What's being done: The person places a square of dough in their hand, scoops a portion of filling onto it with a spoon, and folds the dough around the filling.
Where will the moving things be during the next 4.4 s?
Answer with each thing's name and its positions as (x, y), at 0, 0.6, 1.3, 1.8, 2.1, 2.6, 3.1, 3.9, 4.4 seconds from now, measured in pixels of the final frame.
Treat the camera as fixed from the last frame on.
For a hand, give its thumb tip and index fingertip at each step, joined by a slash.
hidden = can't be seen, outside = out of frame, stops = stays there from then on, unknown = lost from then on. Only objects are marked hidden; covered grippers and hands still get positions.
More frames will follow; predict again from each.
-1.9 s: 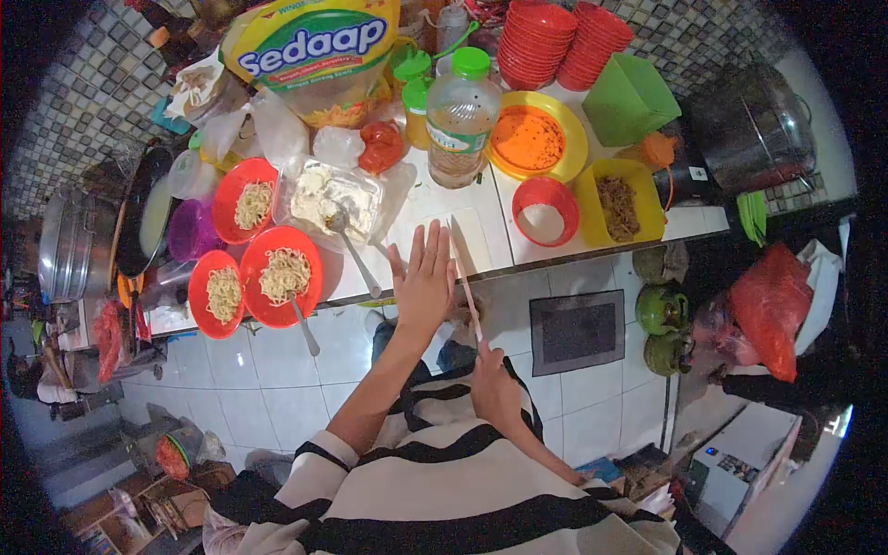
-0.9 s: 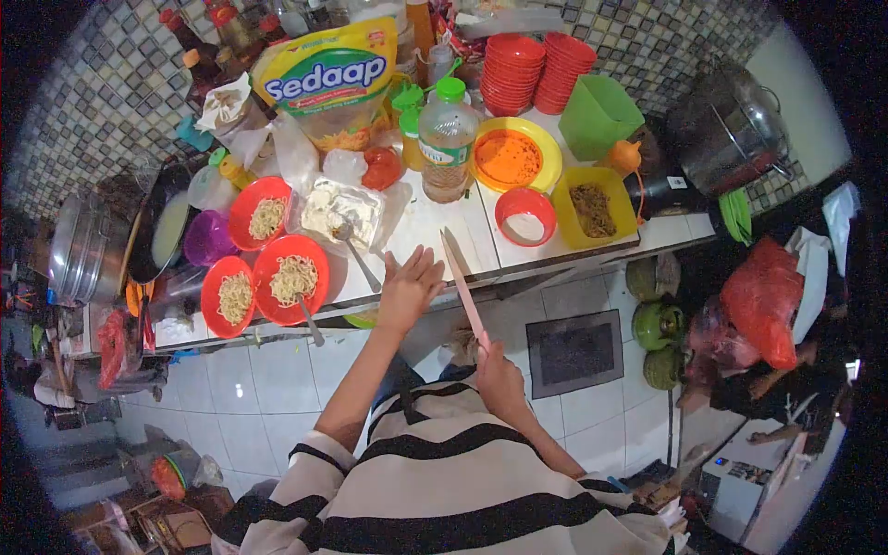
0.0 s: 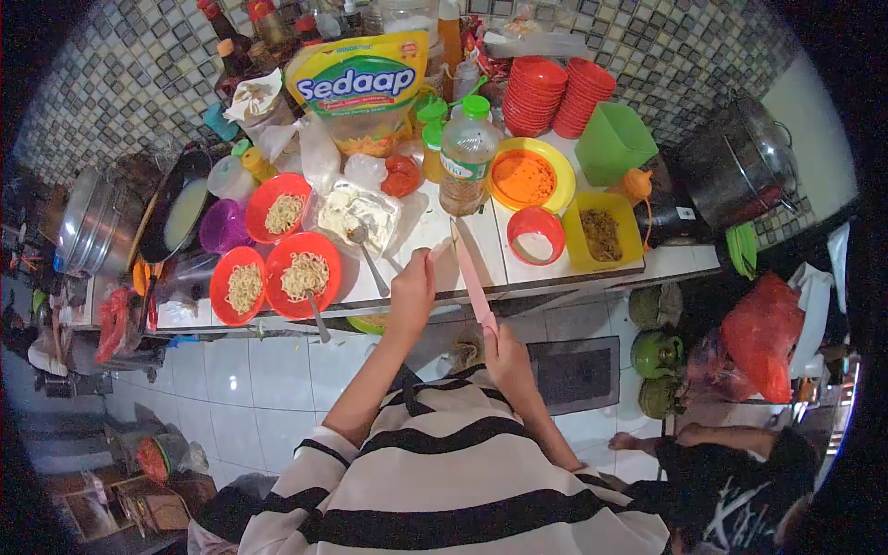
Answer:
pink kitchen knife: (475, 287) (469, 283) (429, 239) (446, 241) (504, 247) (485, 283) (459, 299) (449, 279) (462, 312)
pale square of dough: (440, 264) (430, 236) (405, 323) (418, 327) (428, 328) (435, 271) stops
left hand: (430, 260)/(427, 255) (417, 227)/(418, 226) (377, 301)/(384, 309) (390, 307)/(397, 316) (405, 316)/(412, 322) (425, 280)/(417, 269) (443, 310)/(438, 279) (441, 307)/(438, 279) (437, 305)/(434, 274)
right hand: (487, 333)/(496, 335) (481, 317)/(491, 323) (438, 318)/(442, 304) (456, 320)/(456, 316) (500, 310)/(502, 306) (496, 343)/(502, 338) (472, 354)/(484, 343) (456, 329)/(464, 321) (472, 366)/(487, 369)

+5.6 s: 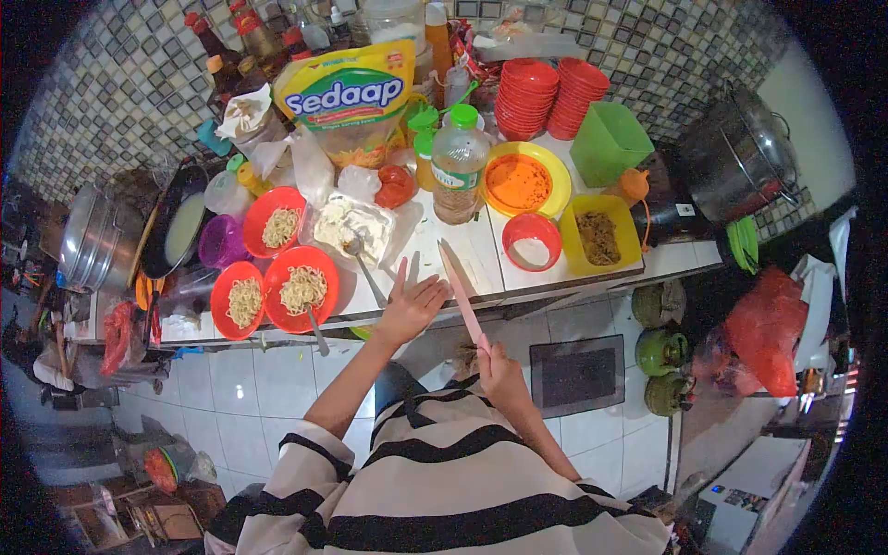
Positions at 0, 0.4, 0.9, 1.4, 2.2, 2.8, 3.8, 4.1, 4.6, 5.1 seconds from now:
pink kitchen knife: (463, 300) (465, 301) (457, 260) (444, 241) (403, 242) stops
metal filling spoon: (366, 271) (366, 271) (366, 271) (366, 271) (362, 235) (377, 246) (333, 234) (282, 258) (230, 272) (238, 266)
pale square of dough: (433, 282) (438, 287) (421, 367) (345, 363) (236, 303) (226, 290) (260, 260) (247, 260) stops
left hand: (437, 300)/(445, 291) (435, 305)/(439, 296) (406, 352)/(408, 350) (331, 353)/(337, 346) (221, 300)/(229, 290) (210, 295)/(222, 277) (243, 270)/(255, 247) (232, 271)/(242, 248) stops
right hand: (482, 352)/(489, 350) (482, 352)/(487, 345) (480, 307)/(493, 296) (474, 275)/(481, 259) (361, 234)/(360, 233) (396, 233)/(399, 236) (354, 218)/(350, 217) (279, 236)/(280, 243) (198, 301)/(219, 287) (205, 293)/(220, 284)

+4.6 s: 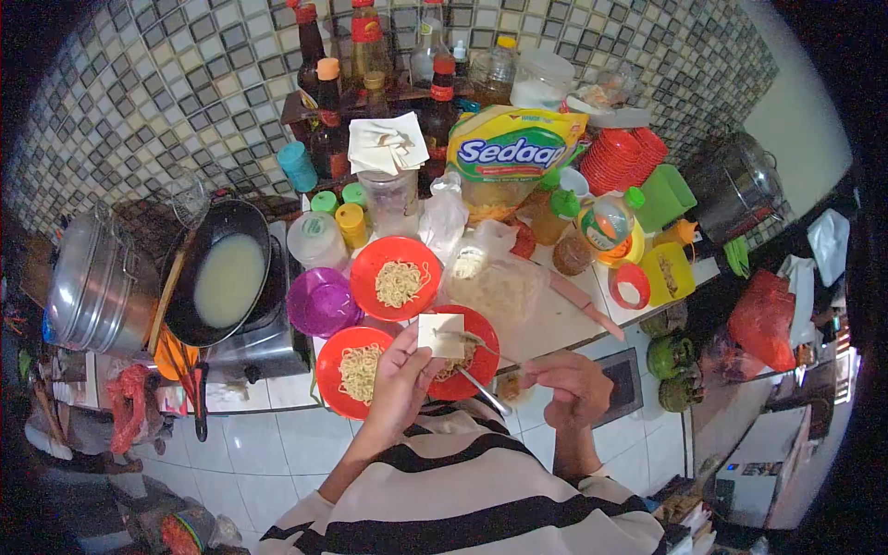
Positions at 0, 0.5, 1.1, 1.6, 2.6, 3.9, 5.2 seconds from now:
metal filling spoon: (497, 354) (507, 346) (506, 334) (520, 342) (517, 301) (510, 339) (514, 304)
left hand: (430, 350)/(432, 317) (430, 352)/(432, 319) (431, 353)/(434, 323) (431, 353)/(435, 325) (406, 341)/(414, 324) (418, 338)/(428, 321) (402, 337)/(415, 324)
right hand: (567, 397)/(547, 375) (558, 387)/(550, 372) (594, 384)/(567, 360) (573, 374)/(556, 362) (562, 302)/(547, 302) (575, 356)/(557, 347) (560, 316)/(553, 316)

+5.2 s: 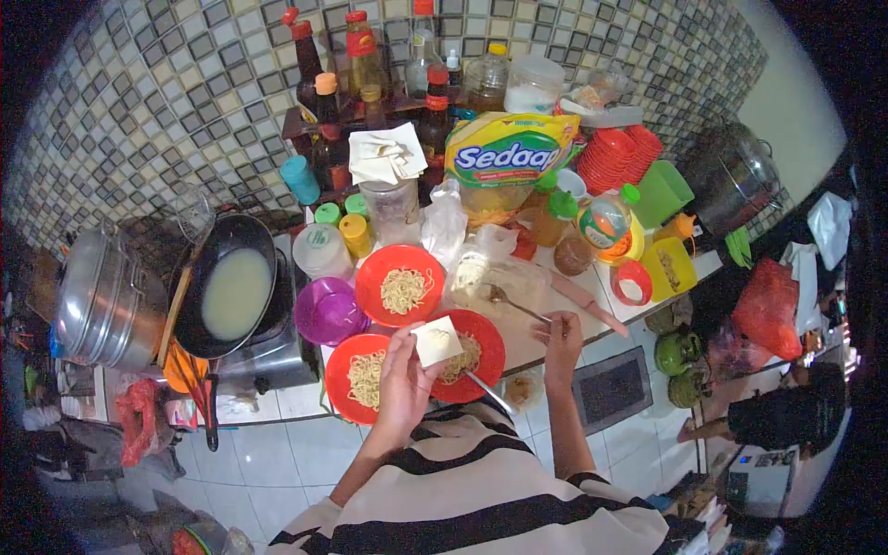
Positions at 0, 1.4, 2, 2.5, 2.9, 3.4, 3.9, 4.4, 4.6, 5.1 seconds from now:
pale square of dough: (436, 341) (433, 351) (428, 351) (411, 307) (372, 124) (390, 138) (387, 148) stops
left hand: (407, 340)/(420, 328) (445, 354)/(443, 334) (436, 349)/(437, 340) (401, 305)/(399, 301) (361, 120)/(354, 118) (385, 128)/(377, 134) (383, 198)/(387, 196) (508, 382)/(511, 379) (539, 377)/(541, 377) (583, 333)/(580, 317)
right hand: (562, 315)/(555, 315) (461, 350)/(470, 340) (451, 351)/(460, 341) (464, 346)/(469, 341) (493, 350)/(496, 345) (515, 340)/(518, 335) (623, 335)/(626, 334) (589, 337)/(601, 323) (590, 333)/(599, 324) (618, 324)/(613, 327)

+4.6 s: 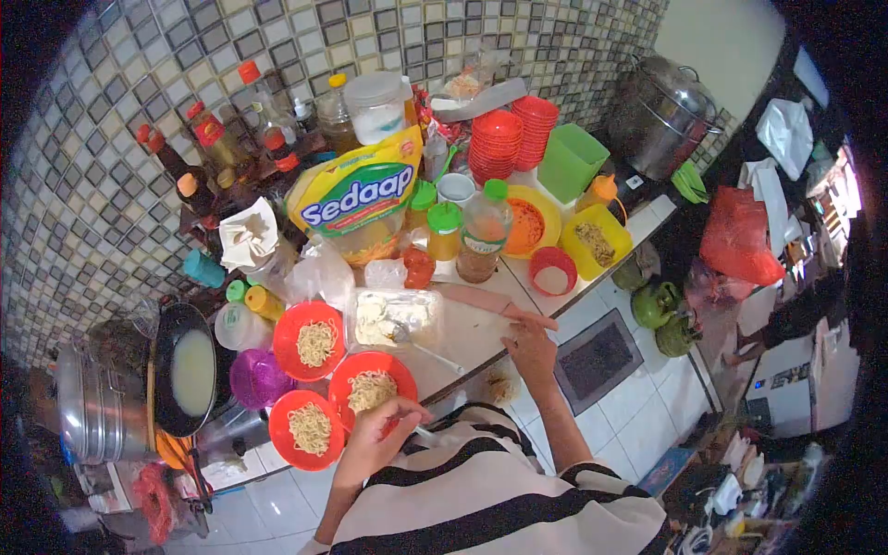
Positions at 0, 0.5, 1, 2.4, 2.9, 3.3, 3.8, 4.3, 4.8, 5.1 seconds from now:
metal filling spoon: (423, 348) (423, 348) (423, 348) (424, 327) (421, 317) (428, 329) (430, 356) (435, 374) (429, 368) (427, 328)
pale square of dough: (501, 334) (489, 337) (488, 369) (324, 404) (327, 392) (373, 362) (391, 365) (399, 366) (392, 367) (372, 372)
left hand: (416, 418)/(422, 415) (458, 364)/(457, 345) (477, 378)/(476, 370) (312, 405)/(315, 397) (320, 403)/(320, 386) (367, 383)/(370, 368) (385, 387)/(382, 364) (399, 388)/(393, 366) (390, 385)/(386, 367) (373, 389)/(370, 369)
right hand: (508, 340)/(516, 328) (516, 335)/(514, 339) (505, 349)/(501, 347) (445, 312)/(444, 316) (463, 307)/(456, 310) (479, 304)/(470, 308) (473, 355)/(466, 359) (479, 396)/(474, 388) (477, 389)/(469, 379) (466, 338)/(458, 334)

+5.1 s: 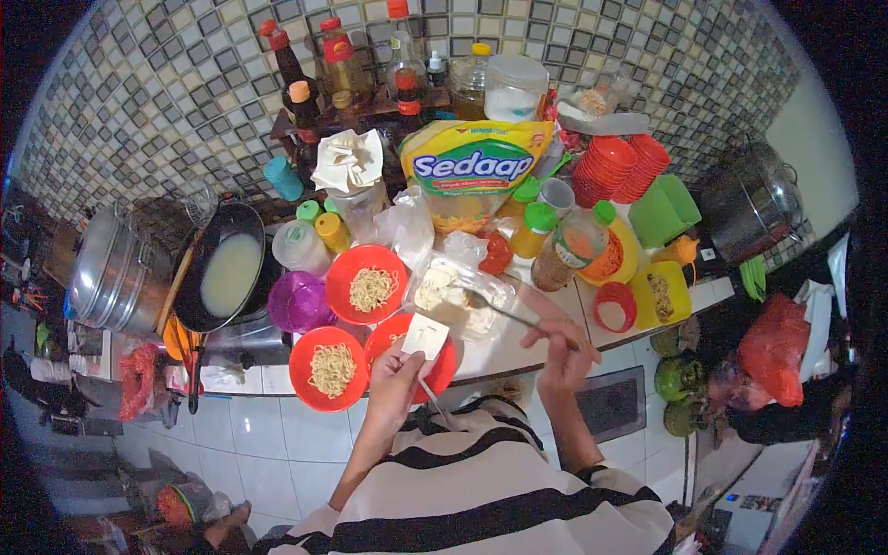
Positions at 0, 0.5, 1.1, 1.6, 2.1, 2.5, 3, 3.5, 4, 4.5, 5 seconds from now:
metal filling spoon: (511, 316) (480, 307) (474, 310) (502, 297) (498, 337) (491, 352) (514, 313) (459, 315) stops
pale square of dough: (425, 337) (374, 335) (375, 332) (413, 328) (441, 329) (445, 331) (439, 336) (443, 344) (453, 348) (427, 347) (421, 360)
left hand: (422, 355)/(426, 334) (372, 354)/(373, 333) (372, 348)/(374, 329) (410, 343)/(414, 328) (436, 345)/(439, 328) (439, 354)/(442, 334) (428, 346)/(435, 331) (420, 344)/(431, 336) (431, 355)/(444, 339) (437, 373)/(420, 333) (432, 372)/(424, 339)
right hand: (542, 339)/(537, 333) (512, 312)/(502, 311) (522, 308)/(512, 310) (563, 305)/(550, 306) (553, 345)/(537, 342) (538, 376)/(530, 373) (558, 321)/(546, 318) (520, 347)/(529, 335) (471, 364)/(471, 358) (446, 365)/(451, 357) (439, 368)/(446, 360)

